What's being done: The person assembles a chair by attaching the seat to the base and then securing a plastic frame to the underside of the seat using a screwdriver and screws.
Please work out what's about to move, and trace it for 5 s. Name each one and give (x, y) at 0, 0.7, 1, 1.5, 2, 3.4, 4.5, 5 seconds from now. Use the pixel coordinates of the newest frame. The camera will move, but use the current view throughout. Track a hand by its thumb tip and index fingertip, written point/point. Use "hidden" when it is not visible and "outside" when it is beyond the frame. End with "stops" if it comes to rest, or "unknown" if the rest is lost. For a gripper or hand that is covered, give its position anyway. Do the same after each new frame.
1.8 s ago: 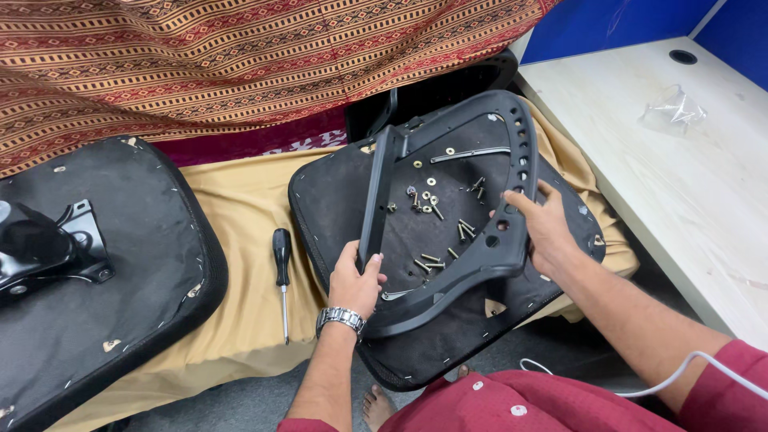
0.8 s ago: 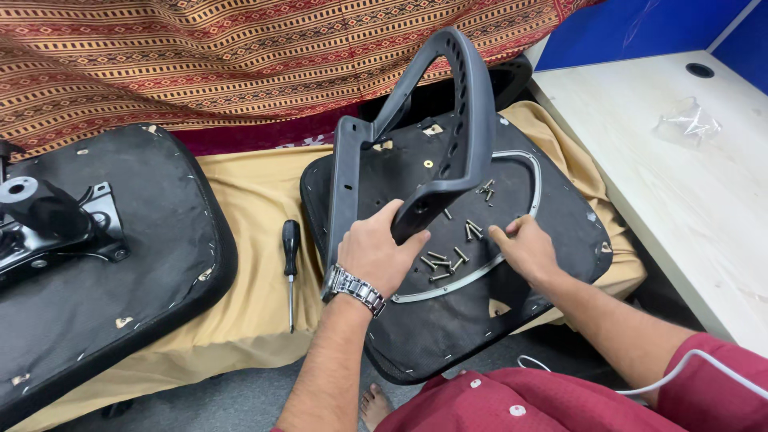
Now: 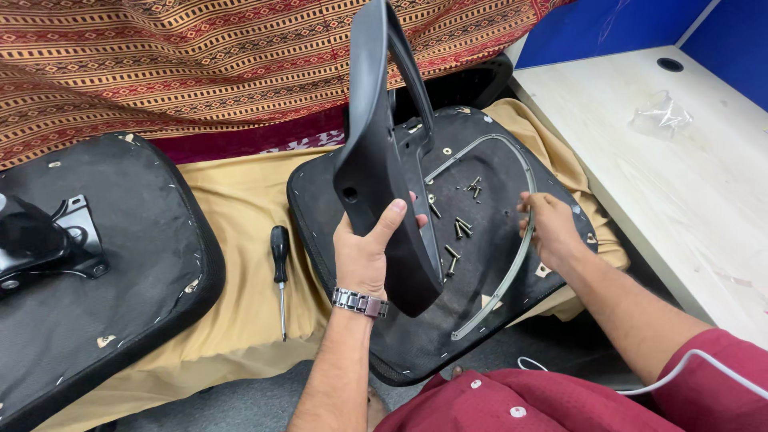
black plastic armrest frame: (378, 168) (346, 219) (346, 227) (336, 246) (346, 253) (334, 243) (328, 236) (335, 213)
curved grey trim strip: (530, 216) (466, 186) (389, 208) (358, 212) (350, 219) (347, 226) (342, 216) (342, 179)
left hand: (402, 204)/(395, 191) (358, 246)/(384, 243) (364, 259)/(368, 254) (361, 269)/(355, 288) (378, 274)/(380, 313) (381, 267)/(354, 238) (377, 256)/(348, 222) (345, 209)/(338, 186)
right hand: (525, 197)/(519, 199) (452, 154)/(453, 162) (373, 184)/(377, 191) (339, 184)/(347, 188) (340, 196)/(340, 200) (439, 159)/(440, 148) (431, 161)/(422, 149) (419, 161)/(405, 149)

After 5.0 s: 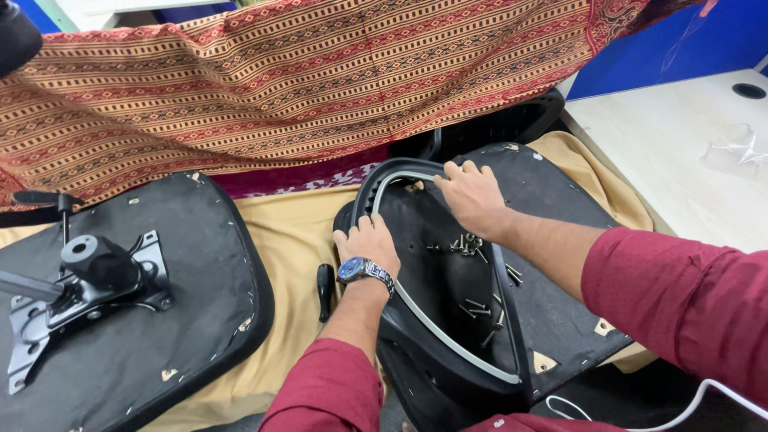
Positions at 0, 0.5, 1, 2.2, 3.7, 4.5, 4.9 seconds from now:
black plastic armrest frame: (370, 248) (369, 239) (370, 242) (382, 254) (376, 277) (377, 276) (374, 270)
curved grey trim strip: (377, 214) (386, 268) (384, 267) (402, 274) (384, 254) stops
left hand: (380, 244)/(373, 221) (377, 217)/(375, 202) (378, 209)/(378, 196) (387, 241)/(383, 217) (371, 248)/(379, 227) (383, 244)/(379, 225) (389, 246)/(375, 225)
right hand: (454, 195)/(440, 183) (438, 187)/(426, 178) (431, 185)/(416, 176) (420, 199)/(388, 179) (383, 242)/(378, 249) (387, 277)/(385, 282) (392, 278)/(390, 287)

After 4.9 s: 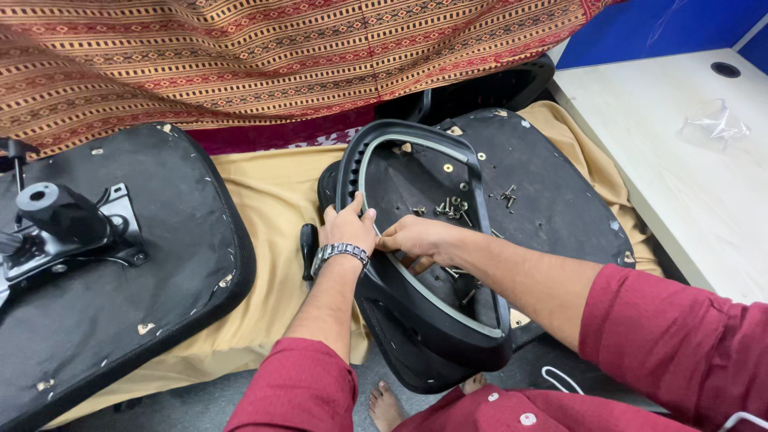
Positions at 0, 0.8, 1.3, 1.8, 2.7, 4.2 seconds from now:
black plastic armrest frame: (358, 235) (349, 227) (347, 216) (345, 219) (344, 220) (348, 230)
curved grey trim strip: (370, 221) (357, 202) (354, 196) (352, 195) (351, 196) (356, 216)
left hand: (373, 212)/(360, 191) (384, 248)/(351, 200) (379, 236)/(347, 191) (374, 237)/(345, 193) (369, 235)/(343, 193) (377, 248)/(317, 218)
right hand: (375, 242)/(374, 252) (384, 265)/(402, 281) (400, 281)/(408, 287) (423, 296)/(429, 298) (459, 319)/(438, 302) (497, 209)/(502, 203)

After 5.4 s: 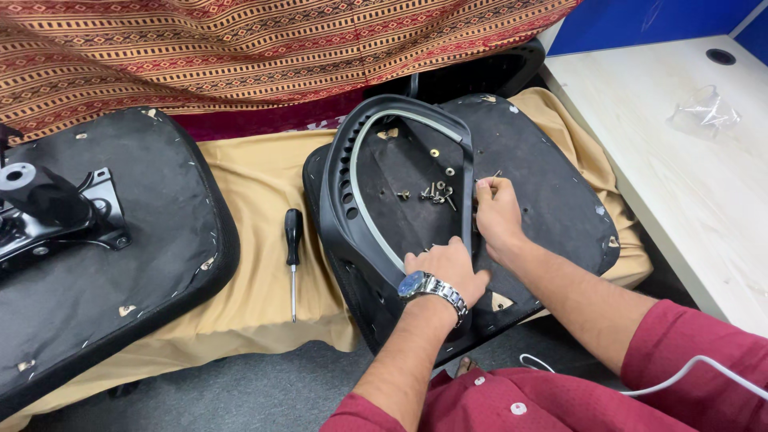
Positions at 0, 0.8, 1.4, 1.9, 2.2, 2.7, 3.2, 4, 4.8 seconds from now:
black plastic armrest frame: (350, 222) (395, 171) (426, 183) (452, 190) (473, 202) (475, 222) (475, 205) (472, 211) (472, 211)
curved grey trim strip: (361, 209) (351, 181) hidden hidden hidden hidden hidden hidden hidden
black-handled screwdriver: (293, 257) (293, 257) (293, 257) (293, 257) (293, 257) (293, 257) (293, 257) (296, 237) (387, 184)
small dark screw: (486, 184) hidden hidden hidden hidden hidden hidden hidden (401, 227)
left hand: (483, 271)/(458, 259) (441, 197)/(436, 194) (371, 202)/(386, 210) (393, 251)/(376, 238) (389, 242)/(381, 229) (386, 244)/(380, 229) (367, 246)/(360, 245) (318, 274)/(316, 275) (402, 236)/(397, 222)
right hand: (481, 182)/(479, 185) (415, 230)/(414, 243) (435, 207)/(421, 221) (460, 213)/(457, 227) (495, 185)/(475, 206) (499, 212)/(499, 219) (447, 194)/(438, 193) (402, 234)/(403, 243) (404, 222)/(398, 223)

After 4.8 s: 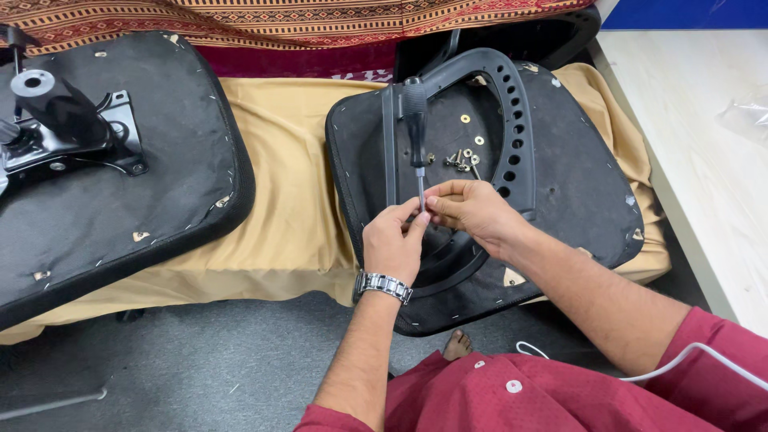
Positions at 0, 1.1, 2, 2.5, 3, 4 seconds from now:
black plastic armrest frame: (506, 196) (499, 203) (496, 207) stops
black-handled screwdriver: (418, 156) (391, 184) (382, 191) (391, 168) stops
small dark screw: (426, 204) hidden (408, 222) hidden hidden hidden
left hand: (428, 213)/(423, 198) (397, 252)/(376, 230) (406, 225)/(401, 221) (406, 264)/(407, 263) (392, 264)/(390, 270) (391, 273)/(384, 260)
right hand: (430, 199)/(424, 199) (414, 206)/(414, 213) (410, 209)/(414, 218) (420, 185)/(413, 202) stops

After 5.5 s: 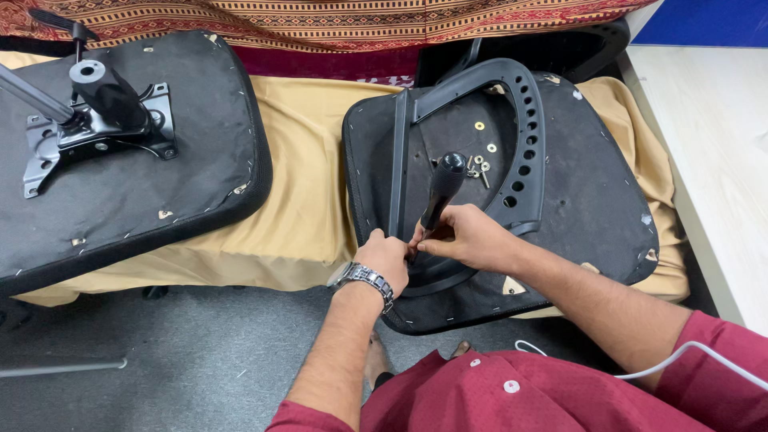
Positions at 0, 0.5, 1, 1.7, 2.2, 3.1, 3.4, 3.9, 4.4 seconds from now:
black-handled screwdriver: (434, 210) (432, 218) (426, 227) (426, 232) (409, 225) (417, 215) (420, 217) (423, 221) (421, 231)
left hand: (399, 262)/(405, 252) (402, 261)/(398, 237) (399, 260)/(393, 235) (409, 231)/(400, 208) (424, 232)/(407, 198) (413, 233)/(402, 207) (408, 234)/(402, 218) (404, 236)/(403, 224) (410, 269)/(404, 257)
right hand: (423, 247)/(418, 243) (420, 253)/(414, 247) (417, 258)/(413, 249) (419, 264)/(411, 245) (412, 260)/(400, 241) (412, 246)/(399, 221) (414, 248)/(404, 229) (418, 247)/(409, 234) (418, 252)/(414, 245)

